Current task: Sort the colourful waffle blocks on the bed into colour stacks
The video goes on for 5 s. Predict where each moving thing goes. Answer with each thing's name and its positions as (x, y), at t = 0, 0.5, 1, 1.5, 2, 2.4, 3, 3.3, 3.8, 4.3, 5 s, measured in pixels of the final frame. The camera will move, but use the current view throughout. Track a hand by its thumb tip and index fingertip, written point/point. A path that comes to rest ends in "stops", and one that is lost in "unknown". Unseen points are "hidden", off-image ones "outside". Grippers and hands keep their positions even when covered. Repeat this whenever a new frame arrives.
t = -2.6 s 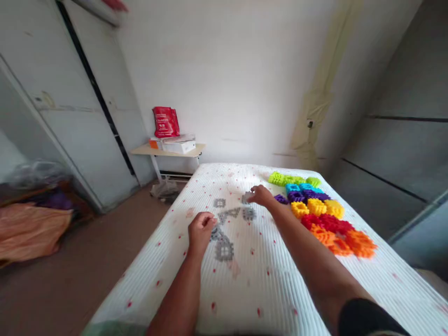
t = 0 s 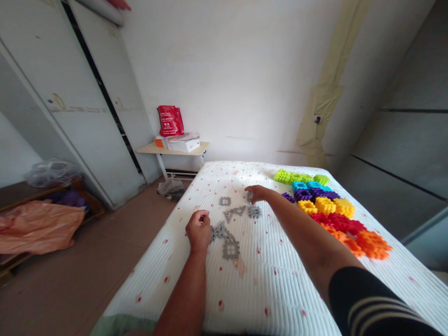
grey square waffle block: (231, 249) (231, 249) (229, 250) (249, 242) (249, 242) (248, 238) (254, 210) stops
left hand: (207, 217)/(209, 214) (198, 215)/(199, 214) (201, 216)/(201, 214) stops
right hand: (255, 203)/(244, 191) (237, 223)/(231, 225) (224, 264)/(231, 246) (249, 233)/(252, 244) (256, 255)/(246, 234) (254, 246)/(244, 233) (259, 218)/(252, 206) (258, 219)/(251, 207) (258, 219)/(251, 206) (243, 214)/(239, 210) (249, 215)/(246, 218)

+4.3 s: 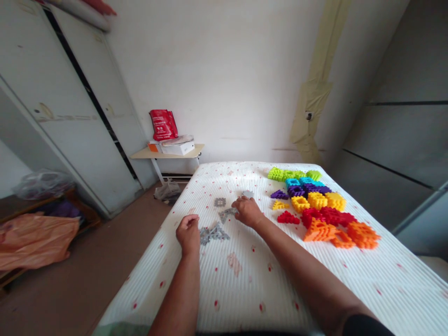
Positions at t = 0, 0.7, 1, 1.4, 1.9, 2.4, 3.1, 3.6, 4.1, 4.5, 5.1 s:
grey triangular waffle block: (233, 211) (235, 214) (246, 232) stops
grey triangular waffle block: (223, 216) (223, 216) (223, 216) (223, 216) (223, 216) (223, 216) (226, 212) (249, 223) (247, 227) stops
left hand: (197, 218)/(197, 217) (197, 219)/(197, 217) (197, 219)/(197, 217) (197, 219)/(198, 217) (198, 219)/(198, 217) (197, 219)/(198, 217) (198, 220)/(201, 217) (235, 230)/(238, 227) (237, 229)/(239, 228) stops
right hand: (238, 214)/(234, 211) (242, 215)/(240, 218) (257, 229)/(258, 234) (258, 240)/(249, 231) (253, 238)/(251, 232) (238, 215)/(231, 217) (231, 216)/(224, 206) (258, 228)/(249, 214) (254, 228)/(250, 227) (257, 230)/(253, 234) (253, 233)/(254, 238)

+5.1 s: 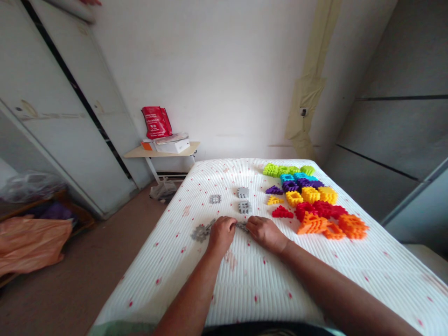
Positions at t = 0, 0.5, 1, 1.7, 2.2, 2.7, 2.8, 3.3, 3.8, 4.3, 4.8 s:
grey triangular waffle block: (242, 225) (241, 224) (246, 223) (244, 226) (243, 226) (243, 226) (243, 226) (243, 225) (247, 232) (254, 227) (259, 231)
left hand: (232, 225)/(238, 225) (233, 227)/(239, 225) (232, 227)/(238, 224) (233, 227)/(239, 225) (233, 226)/(238, 225) (234, 226)/(239, 224) (234, 226)/(239, 224) (231, 224)/(232, 226) (230, 229)/(233, 231) (235, 231)/(241, 230) (245, 236)/(239, 227)
right hand: (248, 228)/(249, 233) (246, 231)/(247, 234) (260, 223)/(250, 219) (258, 227)/(249, 227) (257, 225)/(250, 225) (257, 226)/(249, 225) (257, 226)/(249, 225) (253, 227)/(247, 226) (255, 231)/(244, 231) (266, 231)/(261, 227) (264, 225)/(257, 229)

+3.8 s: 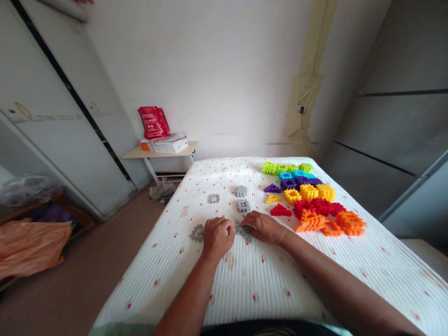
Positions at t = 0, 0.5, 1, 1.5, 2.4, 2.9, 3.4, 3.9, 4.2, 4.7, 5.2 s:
grey triangular waffle block: (245, 231) (252, 226) (257, 230) (259, 228) (246, 224) (241, 224) stops
left hand: (228, 229)/(232, 230) (233, 230)/(239, 229) (243, 235)/(237, 226) (232, 231)/(236, 223) (227, 232)/(233, 216) (229, 231)/(236, 222) (230, 230)/(237, 223) (230, 230)/(238, 224) (230, 230)/(238, 225) (205, 218)/(203, 216) (210, 224)/(209, 222)
right hand: (254, 230)/(242, 230) (264, 229)/(259, 226) (262, 224)/(255, 228) (255, 235)/(262, 226) (249, 229)/(242, 225) (247, 230)/(242, 223) (252, 229)/(247, 223) (253, 228)/(249, 227) (253, 229)/(248, 227) (253, 221)/(252, 222) (252, 219)/(252, 224)

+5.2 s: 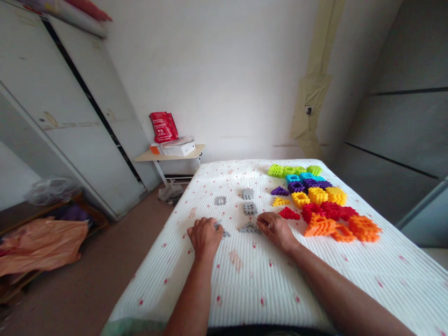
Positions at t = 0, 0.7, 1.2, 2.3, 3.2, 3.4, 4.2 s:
grey triangular waffle block: (218, 226) (220, 222) (241, 223) (249, 226) stops
left hand: (217, 226)/(216, 224) (217, 217)/(217, 213) (237, 219)/(230, 221) (239, 232)/(245, 229) (237, 230)/(242, 224) (217, 222)/(220, 217) (224, 230)/(228, 213)
right hand: (259, 222)/(259, 226) (257, 223)/(257, 227) (251, 230)/(251, 224) (260, 230)/(256, 232) (259, 230)/(257, 231) (260, 224)/(260, 227) (259, 223)/(259, 227)

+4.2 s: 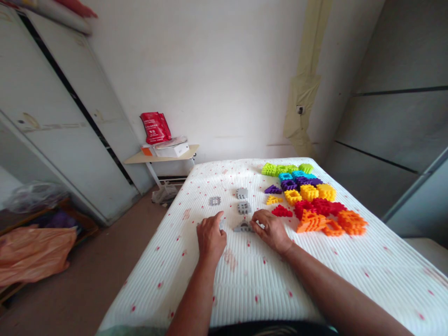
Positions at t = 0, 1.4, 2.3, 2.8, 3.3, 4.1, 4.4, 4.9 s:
grey triangular waffle block: (222, 229) (241, 224) stops
grey square waffle block: (199, 233) (199, 233) (199, 233) (199, 233) (199, 233) (210, 226) (209, 221) (230, 225)
left hand: (218, 230)/(222, 213) (230, 227)/(236, 223) (232, 229)/(237, 228) (232, 230)/(236, 228) (232, 231)/(236, 229) (210, 229)/(211, 222) (205, 221)/(207, 215) (221, 219)/(223, 215)
right hand: (253, 221)/(253, 225) (254, 225)/(253, 226) (256, 229)/(253, 230) (255, 229)/(254, 229) (254, 230)/(254, 231) (251, 221)/(255, 225) (253, 221)/(254, 224) (242, 232)/(240, 228)

